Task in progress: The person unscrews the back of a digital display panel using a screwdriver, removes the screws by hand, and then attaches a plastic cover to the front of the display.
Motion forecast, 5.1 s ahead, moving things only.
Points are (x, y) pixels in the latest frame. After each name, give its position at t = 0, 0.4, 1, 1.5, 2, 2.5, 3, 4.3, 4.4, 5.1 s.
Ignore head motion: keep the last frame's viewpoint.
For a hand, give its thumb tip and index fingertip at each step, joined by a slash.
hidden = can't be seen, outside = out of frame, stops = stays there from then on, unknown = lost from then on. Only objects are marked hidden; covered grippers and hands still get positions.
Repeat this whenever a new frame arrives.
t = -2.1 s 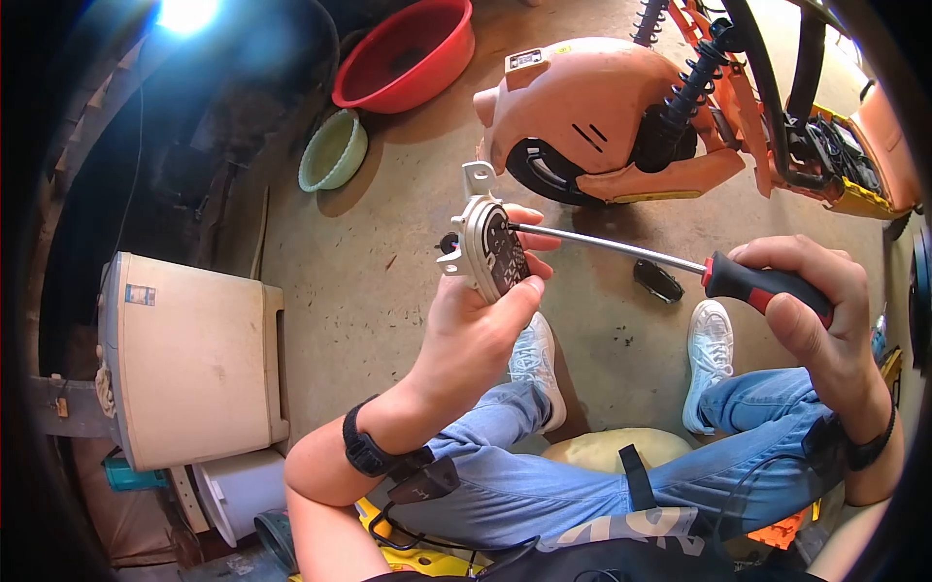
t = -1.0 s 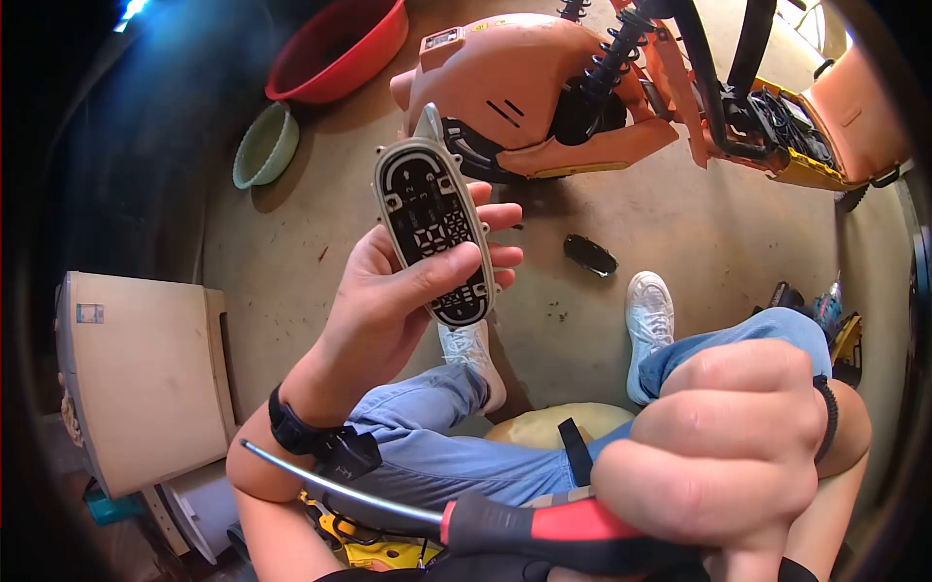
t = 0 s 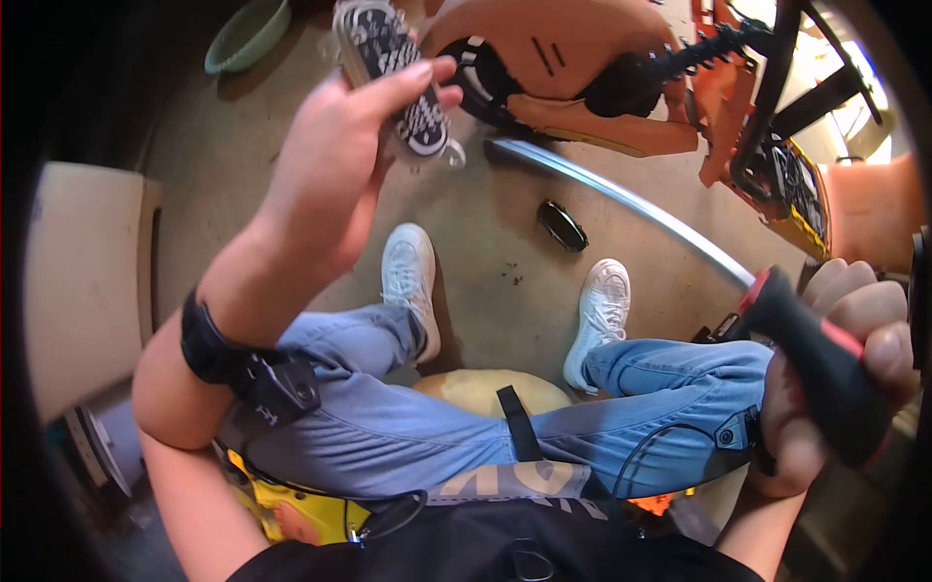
oval digital display panel: (392, 79) (414, 133) (432, 161) (395, 28) (394, 4) (278, 59) (349, 91) (351, 123) (349, 119) (499, 119)
red and black screwdriver: (772, 306) (616, 227) (576, 209) (574, 224) (553, 215) (621, 179) (748, 293) (721, 355) (717, 374) (743, 308)
dark oval plastic cover: (562, 226) (562, 226) (562, 226) (566, 238) (537, 223) (542, 177) (662, 231) (547, 299) (543, 306) (651, 171)
left hand: (424, 68)/(430, 54) (418, 65)/(462, 61) (382, 150)/(411, 115) (390, 135)/(419, 105) (439, 113)/(472, 83) (325, 73)/(360, 39) (410, 76)/(467, 61) (503, 183)/(500, 103) (509, 191)/(502, 115) (553, 229)/(534, 74)
right hand: (747, 517)/(851, 346) (594, 257)/(600, 216) (575, 225)/(580, 207) (576, 228)/(576, 220) (557, 222)/(562, 209) (584, 204)/(593, 181) (675, 290)/(689, 274) (633, 460)/(702, 318) (625, 456)/(710, 324) (653, 337)/(737, 224)

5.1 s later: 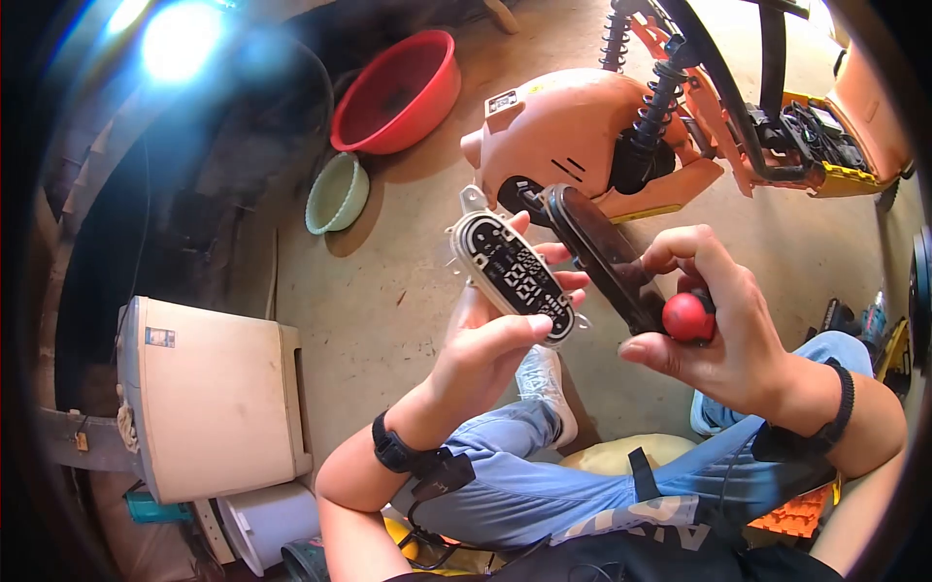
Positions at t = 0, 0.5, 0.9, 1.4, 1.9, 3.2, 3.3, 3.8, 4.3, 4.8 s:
oval digital display panel: (514, 274) (554, 294) (558, 301) (554, 300) (532, 286) (495, 299) (490, 298) (466, 293) (494, 324) (489, 346)
red and black screwdriver: (689, 317) (669, 335) (659, 346) (648, 358) (649, 356) (655, 321) (654, 317) (623, 297) (631, 312) (615, 332)
dark oval plastic cover: (604, 262) (591, 280) (591, 294) (579, 301) (547, 289) (504, 298) (499, 298) (469, 287) (483, 308) (478, 331)
left hand: (546, 323)/(531, 229) (583, 370)/(602, 262) (613, 362)/(614, 271) (603, 327)/(591, 250) (580, 308)/(559, 229) (525, 305)/(533, 238) (501, 285)/(529, 238) (453, 270)/(488, 236) (456, 270)/(499, 278) (447, 304)/(491, 290)
right hand: (626, 359)/(660, 267) (619, 366)/(641, 282) (612, 375)/(636, 290) (612, 387)/(622, 301) (621, 383)/(622, 333) (627, 353)/(647, 324) (625, 347)/(648, 324) (602, 318)/(626, 299) (622, 326)/(631, 307) (609, 345)/(614, 324)

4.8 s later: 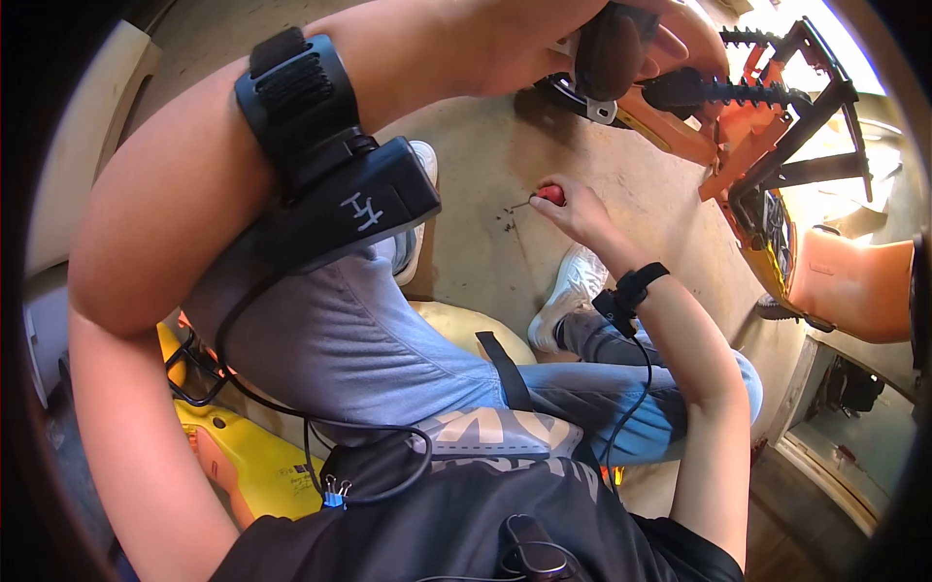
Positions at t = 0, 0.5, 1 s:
oval digital display panel: (594, 76) (591, 81) (571, 59)
red and black screwdriver: (545, 196) (541, 197) (642, 156)
dark oval plastic cover: (609, 48) (612, 51) (584, 47)
left hand: outside/(686, 37) (699, 9)/(687, 40) outside/(674, 14)
right hand: (534, 203)/(545, 188) (531, 202)/(540, 187) (683, 162)/(669, 149)

